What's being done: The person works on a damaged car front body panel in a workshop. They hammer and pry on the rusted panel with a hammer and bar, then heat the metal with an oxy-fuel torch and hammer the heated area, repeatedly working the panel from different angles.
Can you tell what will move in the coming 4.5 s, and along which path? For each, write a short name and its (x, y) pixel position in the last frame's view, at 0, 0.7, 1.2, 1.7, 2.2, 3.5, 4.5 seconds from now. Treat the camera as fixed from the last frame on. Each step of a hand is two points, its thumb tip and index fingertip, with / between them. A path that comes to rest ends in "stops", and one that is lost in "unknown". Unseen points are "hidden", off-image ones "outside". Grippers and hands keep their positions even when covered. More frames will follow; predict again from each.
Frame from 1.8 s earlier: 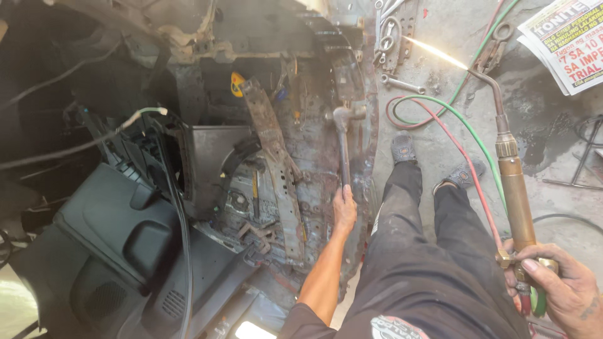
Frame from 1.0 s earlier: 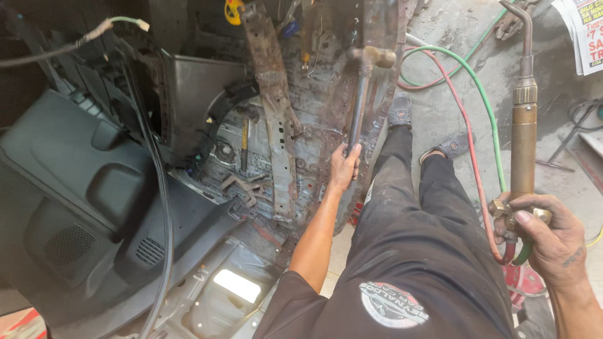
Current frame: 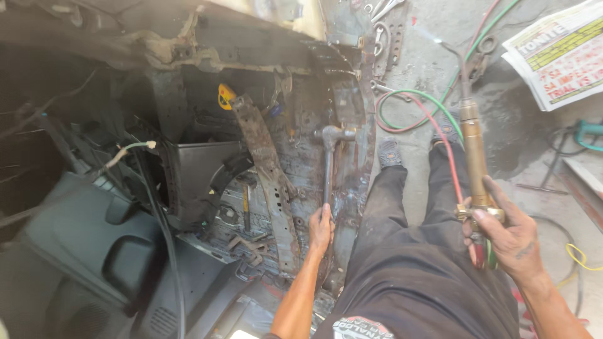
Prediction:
brass oxy-fuel torch: (473, 141) (454, 103) (466, 115) (452, 149) (472, 129) (443, 109) (481, 146)
red and green gas hoses: (441, 118) (471, 71) (428, 107) (408, 152) (411, 136) (413, 108) (430, 130)
left hand: (326, 205)/(331, 220) (330, 207)/(338, 224) (341, 211)/(348, 208) (340, 224)/(347, 232) (339, 207)/(346, 216) (338, 216)/(348, 226) (339, 206)/(346, 217)
right hand: (479, 215)/(485, 180) (474, 169)/(473, 132) (476, 189)/(486, 151) (458, 217)/(468, 185) (464, 194)/(477, 163) (440, 178)/(454, 143) (466, 184)/(468, 170)

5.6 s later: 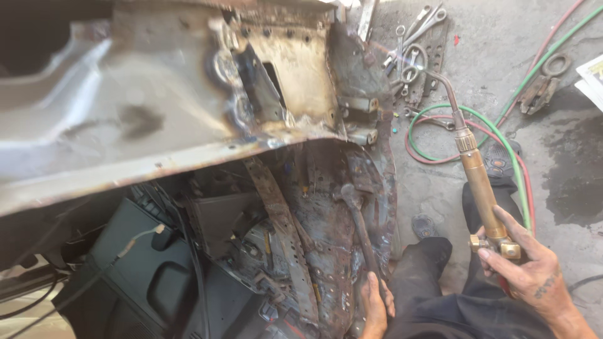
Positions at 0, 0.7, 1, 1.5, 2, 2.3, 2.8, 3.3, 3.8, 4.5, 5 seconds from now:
brass oxy-fuel torch: (475, 171) (453, 150) (453, 146) (429, 147) (472, 227) (474, 234) (490, 197) (459, 181) (457, 181) (447, 171) (436, 161)
large hammer with dark metal handle: (364, 235) (352, 227) (353, 225) (353, 225) (355, 242) stops
small hammer with yellow and black handle: (268, 249) (268, 249) (268, 249) (268, 249) (268, 249) (268, 249) (262, 260) (253, 275) (339, 130) (307, 43) (308, 45)
red and green gas hoses: (499, 137) (454, 118) (427, 106) (467, 105) (461, 117) (457, 124) (453, 133) (457, 111) (472, 109) (483, 102) (481, 96)
left hand: (367, 273)/(382, 288) (360, 256)/(375, 273) (362, 259)/(375, 275) (361, 249)/(371, 262) (313, 232)/(311, 232) (316, 240)/(302, 229) (270, 234)/(264, 235) (264, 272)/(258, 268) (324, 152)/(344, 116) (292, 50)/(313, 32) (292, 58)/(313, 37)
right hand: (487, 255)/(498, 210) (462, 228)/(475, 182) (457, 224)/(472, 181) (434, 216)/(447, 178) (470, 238)/(467, 235) (474, 248)/(474, 245) (483, 263)/(490, 246) (460, 249)/(473, 219) (456, 256)/(464, 227) (444, 243)/(460, 203) (438, 233)/(451, 195)

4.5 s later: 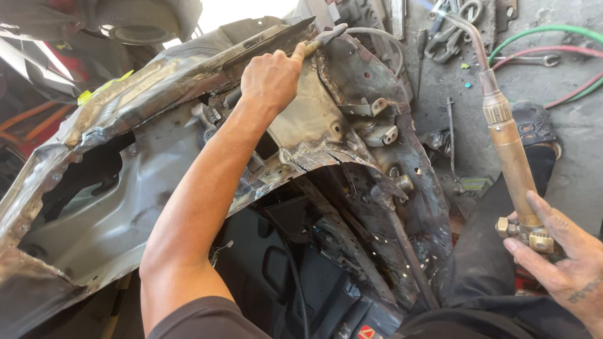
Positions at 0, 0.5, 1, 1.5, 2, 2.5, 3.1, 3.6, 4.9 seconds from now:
brass oxy-fuel torch: (509, 151) (486, 144) (455, 125) (450, 125) (350, 123) (321, 128) stops
small hammer with yellow and black handle: (292, 59) (292, 64) (294, 76) (299, 100) (314, 214) (324, 233) (329, 212) (321, 209) (324, 205)
red and green gas hoses: (556, 40) (544, 37) (534, 27) (495, 46) (453, 59) (407, 77) (397, 79) (393, 78) (398, 74)
left hand: (283, 70)/(301, 40) (284, 79)/(300, 47) (285, 94)/(298, 57) (297, 109)/(307, 77) (309, 242)/(317, 191) (323, 241)/(329, 239) (327, 217)/(335, 213) (316, 206)/(323, 201) (318, 204)/(325, 197)
right hand: (511, 246)/(532, 194) (494, 237)/(510, 188) (477, 211)/(482, 161) (476, 207)/(478, 160) (418, 198)/(395, 152) (386, 195)/(358, 149) (388, 198)/(360, 151) (383, 202)/(357, 150) (388, 199)/(360, 149)

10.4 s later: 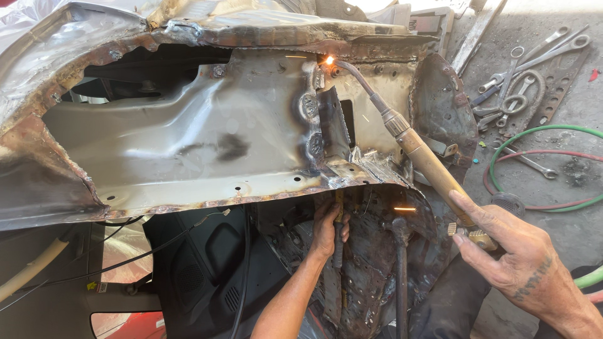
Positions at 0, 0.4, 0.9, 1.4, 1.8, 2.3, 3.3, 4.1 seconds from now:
brass oxy-fuel torch: (420, 153) (421, 153) (441, 158) (460, 163) (508, 157) (568, 149) (562, 157) (459, 161)
red and green gas hoses: (542, 139) (543, 140) (551, 145) (565, 147) (561, 147) (539, 144) (592, 153) (545, 142)
left hand: (337, 205)/(343, 202) (321, 186)/(327, 189) (283, 132)/(293, 135) (277, 130)/(287, 133) (277, 129)/(287, 132) (280, 134)/(289, 137) (283, 137)/(292, 141) (278, 131)/(287, 135)
right hand: (460, 244)/(456, 191) (462, 245)/(457, 192) (475, 252)/(475, 201) (491, 259)/(499, 207) (530, 262)/(543, 212) (572, 254)/(593, 213) (560, 262)/(570, 230) (493, 261)/(499, 211)

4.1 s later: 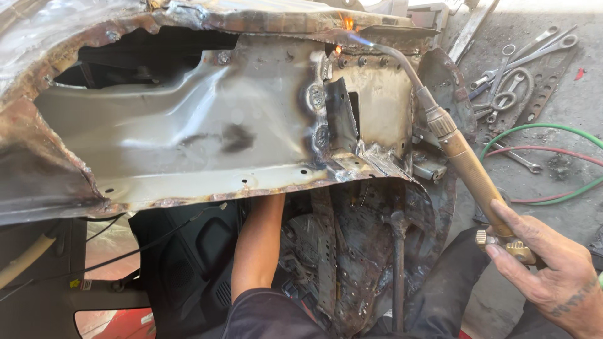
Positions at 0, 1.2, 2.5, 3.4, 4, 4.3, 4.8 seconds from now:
brass oxy-fuel torch: (462, 155) (471, 159) (500, 162) (523, 162) (520, 159) (525, 165) (525, 169)
small hammer with yellow and black handle: hidden hidden (431, 143) (398, 82) (394, 88) (398, 85) (400, 85)
red and green gas hoses: (546, 138) outside outside outside outside outside outside
left hand: (276, 123)/(285, 127) (302, 135)/(309, 142) (388, 168)/(431, 126) (390, 88)/(409, 69) (388, 95)/(410, 73) stops
right hand: (493, 253)/(501, 204) (489, 244)/(498, 199) (502, 236)/(515, 197) (520, 244)/(534, 207) (516, 238)/(529, 201) (521, 243)/(536, 205) (521, 249)/(538, 211)

